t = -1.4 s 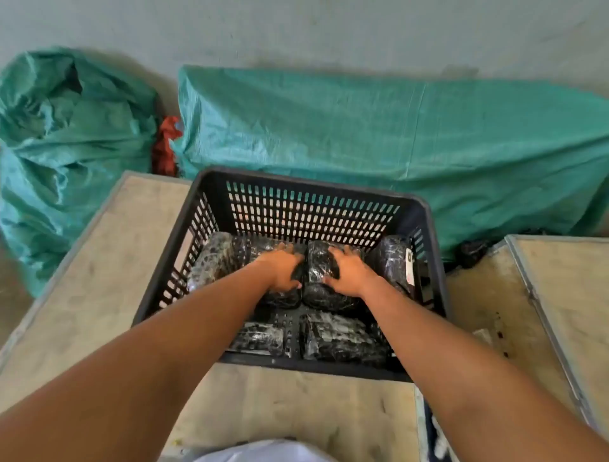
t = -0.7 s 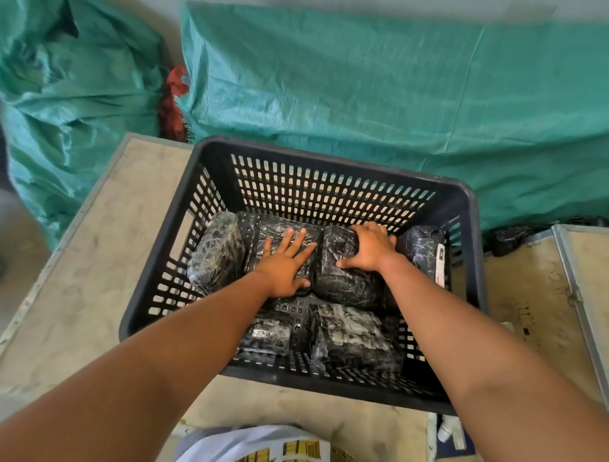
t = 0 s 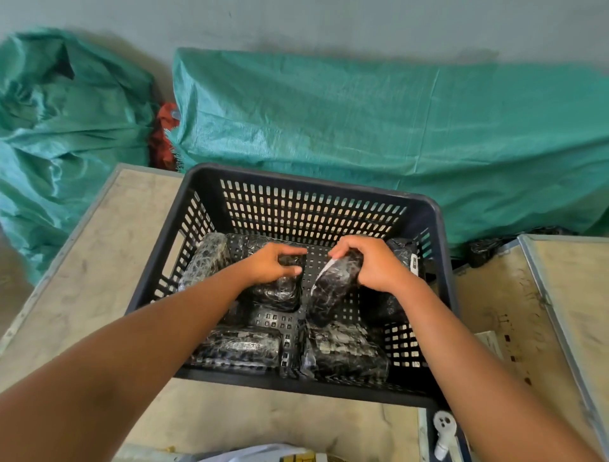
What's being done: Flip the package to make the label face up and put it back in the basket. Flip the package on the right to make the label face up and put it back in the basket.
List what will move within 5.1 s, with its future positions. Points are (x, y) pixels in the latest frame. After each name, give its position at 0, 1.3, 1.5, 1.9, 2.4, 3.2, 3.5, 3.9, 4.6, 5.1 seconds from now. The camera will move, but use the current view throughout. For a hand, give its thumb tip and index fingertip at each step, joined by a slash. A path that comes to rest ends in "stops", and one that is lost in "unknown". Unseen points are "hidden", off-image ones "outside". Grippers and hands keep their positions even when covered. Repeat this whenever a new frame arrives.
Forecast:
black plastic-wrapped package: (334, 284) (358, 281) (364, 274) (360, 274) (367, 316) (367, 316) (367, 316) (367, 316) hidden hidden
dark gray mailer package: (400, 271) (400, 271) (400, 271) (400, 271) (392, 284) (399, 276) (407, 250) (369, 262) (349, 271) (351, 271)
left hand: (302, 271)/(311, 251) (314, 290)/(323, 242) (313, 292)/(323, 247) (323, 296)/(327, 260) (315, 302)/(323, 267) (353, 302)/(359, 246) (387, 290)/(362, 212) (344, 238)/(361, 208) (330, 270)/(326, 226) (328, 282)/(323, 234)
right hand: (344, 279)/(335, 260) (339, 297)/(357, 238) (337, 300)/(351, 238) (346, 310)/(350, 263) (373, 265)/(389, 235) (388, 254)/(406, 222) (405, 210)/(427, 191) (377, 246)/(407, 191) (344, 280)/(361, 241) (344, 282)/(356, 244)

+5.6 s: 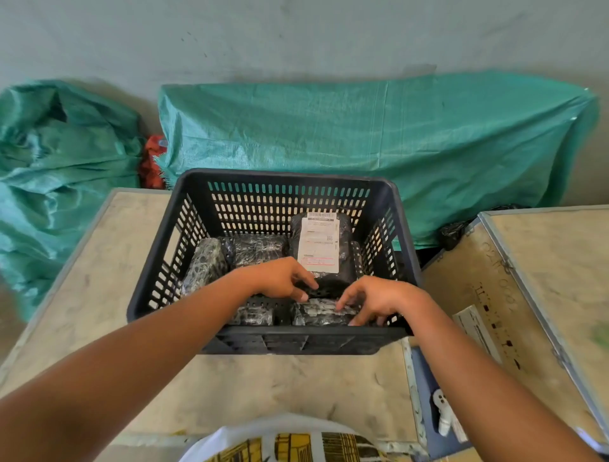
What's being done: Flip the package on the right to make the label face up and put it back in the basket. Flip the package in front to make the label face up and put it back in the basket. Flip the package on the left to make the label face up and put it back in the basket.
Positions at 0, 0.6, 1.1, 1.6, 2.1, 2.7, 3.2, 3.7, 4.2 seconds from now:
black plastic-wrapped package: (324, 312) (330, 302) (320, 280) (328, 236) stops
black plastic-wrapped package: (257, 253) (257, 253) (257, 253) (257, 253) (257, 253) (257, 253) (257, 253) (257, 261) (242, 250)
left hand: (306, 298)/(319, 285) (304, 312)/(325, 277) (296, 264)/(311, 233) (318, 252)/(317, 212) (318, 259)/(309, 224) (317, 260)/(307, 224) (214, 227)/(212, 201) (184, 251)/(183, 217) (184, 249)/(177, 210)
right hand: (351, 329)/(336, 312) (346, 293)/(336, 281) (335, 288)/(332, 262) (338, 236)/(339, 215) (324, 254)/(337, 217) (325, 252)/(341, 222) (248, 253)/(245, 228) (275, 291)/(244, 251) (247, 263)/(235, 239)

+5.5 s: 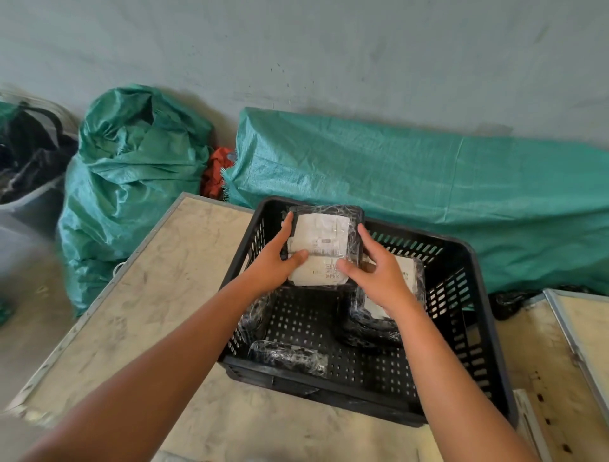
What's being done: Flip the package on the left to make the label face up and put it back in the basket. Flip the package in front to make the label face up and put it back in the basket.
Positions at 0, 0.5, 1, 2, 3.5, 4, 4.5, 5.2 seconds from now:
black plastic-wrapped package: (322, 247) (307, 301) (314, 298) (314, 292) hidden (312, 319) stops
black plastic-wrapped package: (289, 358) (289, 358) (289, 358) (289, 358) (329, 316) (325, 291) (325, 268) (318, 281)
left hand: (308, 255)/(291, 213) (299, 327)/(297, 282) (294, 309)/(297, 280) (296, 305)/(306, 283) (313, 317)/(310, 252) (306, 297)/(313, 251) (308, 274)/(306, 233) (306, 312)/(299, 260)
right hand: (335, 261)/(356, 224) (305, 305)/(317, 280) (320, 318)/(337, 288) (323, 323)/(322, 294) (358, 290)/(357, 275) (329, 312)/(349, 260) (320, 286)/(341, 242) (313, 305)/(332, 262)

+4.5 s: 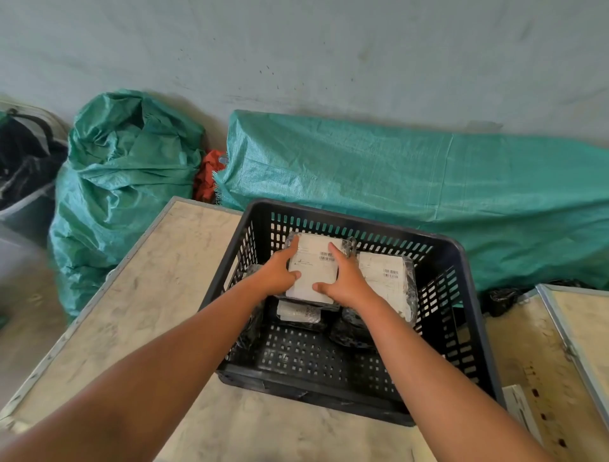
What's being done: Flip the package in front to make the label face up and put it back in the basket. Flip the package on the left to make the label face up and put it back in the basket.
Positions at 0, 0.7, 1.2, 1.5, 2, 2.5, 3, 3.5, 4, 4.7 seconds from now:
black plastic-wrapped package: (315, 270) (308, 283) (308, 284) (299, 302) stops
gray bubble-wrapped package: (251, 310) (251, 310) (251, 310) (251, 310) (225, 314) (232, 320) (298, 348) (327, 304) (308, 266) (311, 270)
left hand: (298, 276)/(295, 235) (298, 314)/(290, 262) (301, 297)/(300, 257) (274, 254)/(282, 233) (222, 296)/(241, 257) (219, 298)/(243, 258) (239, 289)/(239, 252) (299, 275)/(310, 270) (295, 265)/(307, 238) (297, 298)/(299, 249)
right hand: (311, 287)/(330, 243) (305, 306)/(324, 263) (308, 304)/(321, 273) (287, 285)/(284, 268) (237, 314)/(257, 289) (249, 316)/(255, 284) (311, 309)/(298, 273) (357, 256)/(349, 227) (313, 287)/(333, 241) (315, 293)/(329, 251)

